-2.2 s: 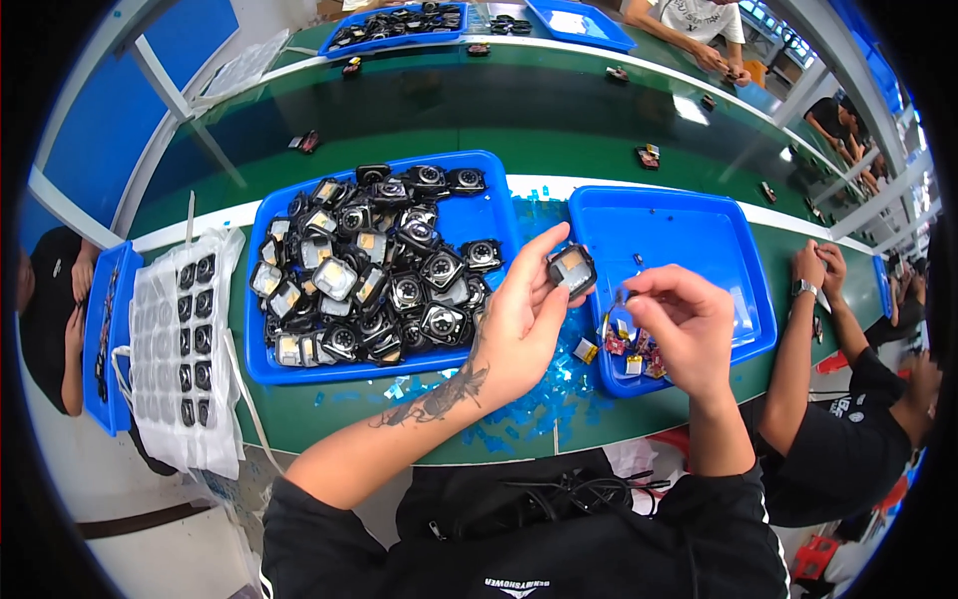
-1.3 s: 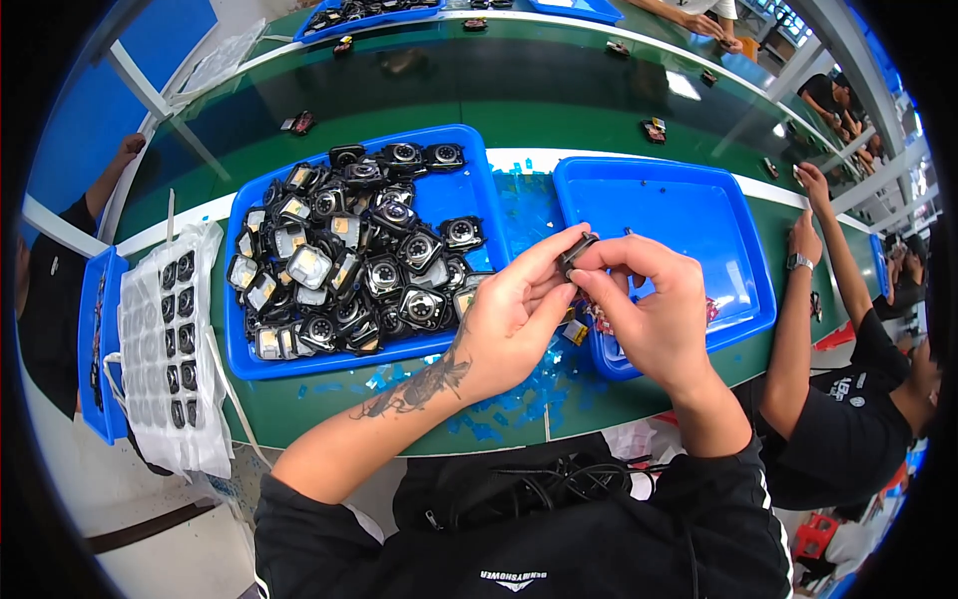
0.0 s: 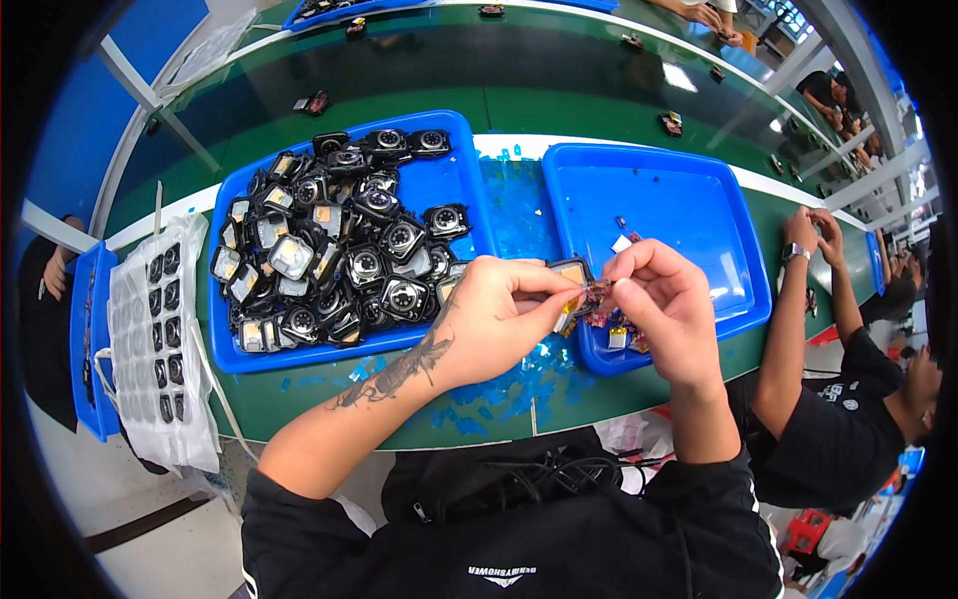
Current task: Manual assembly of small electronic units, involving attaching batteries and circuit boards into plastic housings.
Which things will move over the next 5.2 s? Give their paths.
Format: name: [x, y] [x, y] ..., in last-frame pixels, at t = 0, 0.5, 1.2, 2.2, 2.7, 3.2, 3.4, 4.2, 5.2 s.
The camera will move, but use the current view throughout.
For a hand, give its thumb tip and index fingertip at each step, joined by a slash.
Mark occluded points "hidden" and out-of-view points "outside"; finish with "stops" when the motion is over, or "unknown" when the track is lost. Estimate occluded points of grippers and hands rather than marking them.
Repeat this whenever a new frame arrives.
black square plastic housing: [567, 276] [564, 260] [561, 261] [568, 107] stops
red circuit board with battery: [590, 297] [580, 295] [567, 293] [556, 98] stops
black square plastic housing: [446, 222] [446, 222] [446, 222] [446, 222] [500, 181] [507, 237] [509, 244] [522, 242] [529, 248]
red circuit board with battery: hidden hidden hidden hidden hidden [644, 250] [632, 225] [582, 288] [582, 272]
left hand: [570, 303]/[580, 295] [567, 296]/[583, 278] [564, 286]/[567, 216] [593, 381]/[640, 396] [456, 199]/[498, 171] [520, 227]/[528, 219] [525, 237]/[521, 201] [569, 285]/[565, 284] [574, 289]/[571, 281]
right hand: [613, 288]/[615, 281] [588, 294]/[599, 267] [576, 283]/[590, 220] [478, 183]/[482, 161] [504, 203]/[519, 165] [630, 230]/[643, 231] [635, 225]/[641, 218] [584, 275]/[595, 266] [594, 262]/[600, 260]

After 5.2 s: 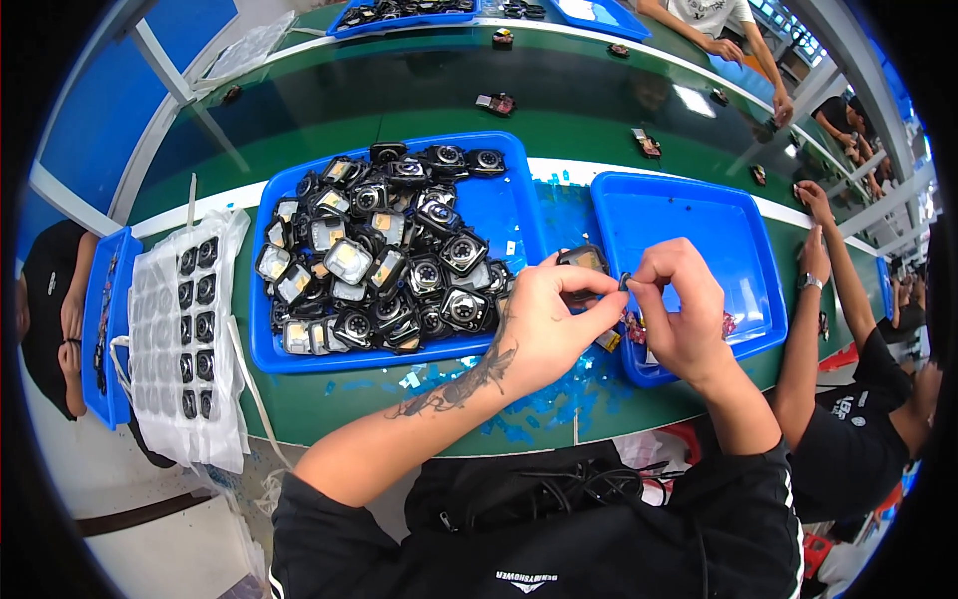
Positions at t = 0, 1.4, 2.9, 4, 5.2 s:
black square plastic housing: [581, 267] [574, 269] [608, 260] [614, 272] [603, 313]
red circuit board with battery: [627, 291] [609, 265] [606, 309] [605, 310] [619, 339]
left hand: [619, 305]/[616, 298] [615, 297]/[615, 291] [605, 295]/[612, 237] [613, 303]/[635, 244] [625, 342]/[624, 333]
right hand: [638, 282]/[646, 279] [608, 239]/[600, 232] [623, 280]/[625, 268] [625, 320]/[633, 295] [652, 327]/[658, 315]

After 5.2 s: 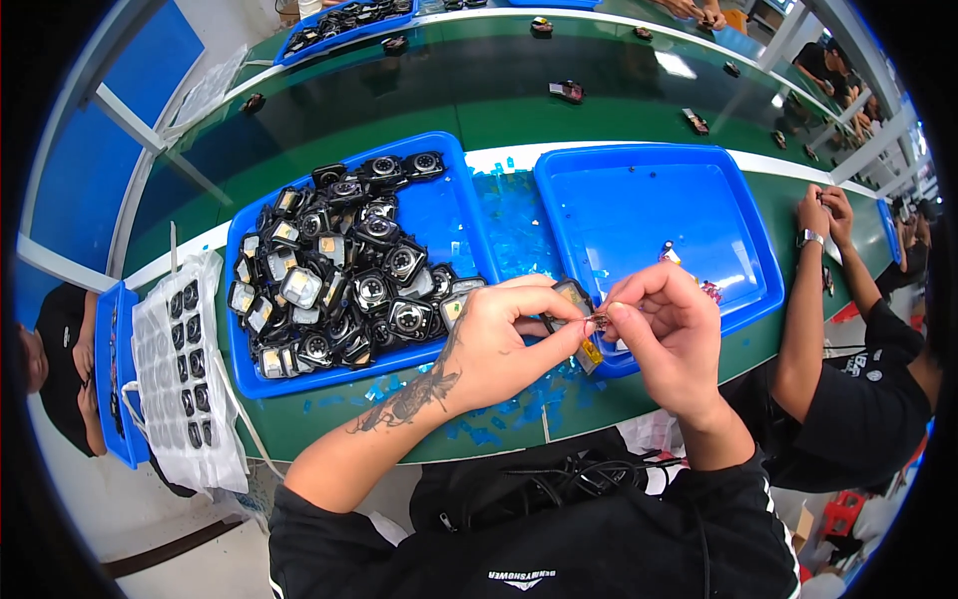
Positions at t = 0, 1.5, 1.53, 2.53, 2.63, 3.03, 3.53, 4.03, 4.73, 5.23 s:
black square plastic housing: [569, 301] [573, 258] [570, 253] [571, 114] stops
red circuit board with battery: [594, 325] [586, 296] [583, 291] [568, 116] stops
black square plastic housing: [403, 264] [403, 264] [403, 264] [399, 263] [405, 254] [509, 236] [515, 262] [534, 279] [543, 288] [550, 323]
left hand: [583, 333]/[582, 323] [559, 291]/[533, 250] [553, 285]/[527, 243] [612, 399]/[625, 400] [596, 375]/[595, 361] [499, 231]/[532, 233] [522, 252]/[534, 230] [591, 329]/[585, 307] [582, 328]/[581, 310] [554, 311]/[557, 298]
right hand: [610, 314]/[615, 300] [574, 278]/[571, 213] [570, 264]/[565, 201] [432, 269]/[441, 243] [434, 249]/[442, 229] [550, 273]/[548, 249] [652, 285]/[649, 270] [611, 302]/[605, 292] [604, 299]/[604, 302] [593, 278]/[591, 296]

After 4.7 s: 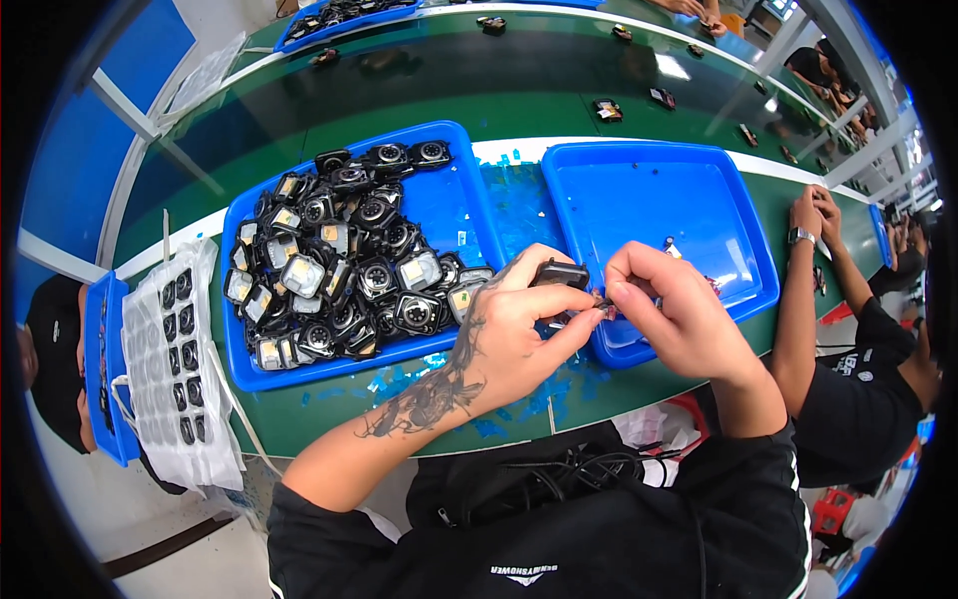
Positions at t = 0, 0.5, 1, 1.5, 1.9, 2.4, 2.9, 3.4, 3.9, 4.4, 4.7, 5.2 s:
black square plastic housing: [558, 279] [566, 312] [486, 220] [479, 212] [454, 208] [459, 212] [470, 221] [476, 224] [510, 224] [507, 231] [557, 235] [576, 241]
red circuit board with battery: [605, 304] [602, 299] [535, 249] [531, 241] [516, 228] [529, 232] [537, 243] [542, 245] [555, 263] [564, 301] [568, 276] [579, 290]
left hand: [592, 319]/[590, 302] [564, 302]/[569, 289] [508, 227]/[522, 222] [500, 211]/[519, 209] [489, 202]/[508, 200] [504, 210]/[518, 206] [514, 223]/[531, 221] [523, 232]/[533, 227] [523, 227]/[511, 182] [513, 227]/[503, 208] [548, 253]/[544, 219] [559, 272]/[559, 225]
right hand: [615, 291]/[613, 294] [606, 270]/[602, 288] [583, 280]/[577, 264] [605, 321]/[604, 293] [670, 298]/[684, 286] [554, 241]/[555, 233] [622, 229]/[623, 225] [561, 225]/[551, 202] [580, 246]/[567, 230] [567, 272]/[569, 261] [577, 254]/[578, 239] [581, 265]/[584, 252]

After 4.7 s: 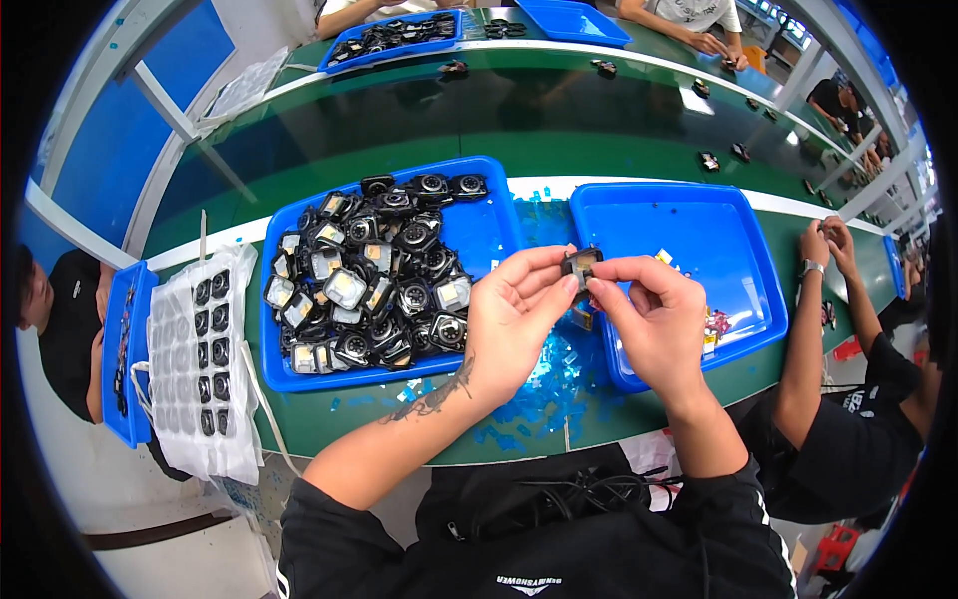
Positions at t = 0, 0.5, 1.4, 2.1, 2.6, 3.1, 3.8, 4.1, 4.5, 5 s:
black square plastic housing: [581, 267] [593, 272] [601, 285] [597, 264] [604, 294] [599, 305] [604, 293] [595, 283] [579, 140] [596, 147]
red circuit board with battery: [588, 304] [598, 317] [603, 323] [601, 300] [618, 323] [610, 318] [602, 325] [601, 316] [567, 142] [585, 146]
left hand: [571, 283]/[569, 252] [581, 301]/[583, 259] [582, 311]/[586, 269] [577, 295]/[581, 238] [597, 327]/[609, 303] [598, 331]/[603, 316] [593, 323]/[604, 274] [591, 310]/[583, 253] outside unknown
right hand: [597, 285]/[598, 271] [600, 295]/[603, 283] [601, 301]/[627, 297] [619, 306]/[622, 292] [631, 306]/[629, 308] [626, 310]/[624, 312] [607, 315]/[621, 295] [603, 304]/[621, 249] [580, 145]/[593, 125] [514, 254]/[512, 229]

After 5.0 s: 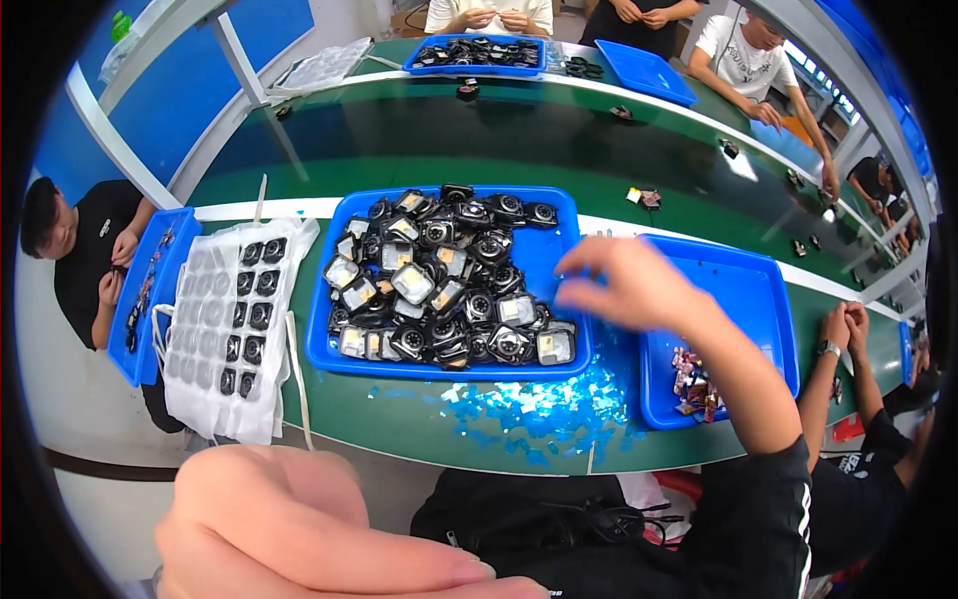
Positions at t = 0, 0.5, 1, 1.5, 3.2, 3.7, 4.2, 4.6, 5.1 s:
black square plastic housing: [506, 279] [571, 262] [605, 284] [624, 342] [620, 342] [601, 329] [607, 335] [604, 334] [612, 336]
red circuit board with battery: hidden hidden [705, 361] [667, 357] [653, 366] [640, 358] [642, 358] [638, 348] [646, 358]
left hand: outside [568, 250]/[561, 209] [606, 266]/[620, 273] [659, 367]/[651, 346] [647, 370]/[647, 358] [634, 353]/[632, 342] [634, 358]/[635, 348] [632, 354]/[633, 344] [640, 360]/[640, 352]
right hand: [582, 283]/[583, 259] [594, 264]/[598, 256] [708, 368]/[709, 354] [679, 347]/[667, 342] [657, 355]/[668, 347] [666, 326]/[673, 320] [654, 341]/[664, 333] [645, 360]/[654, 353] [656, 346]/[647, 331]

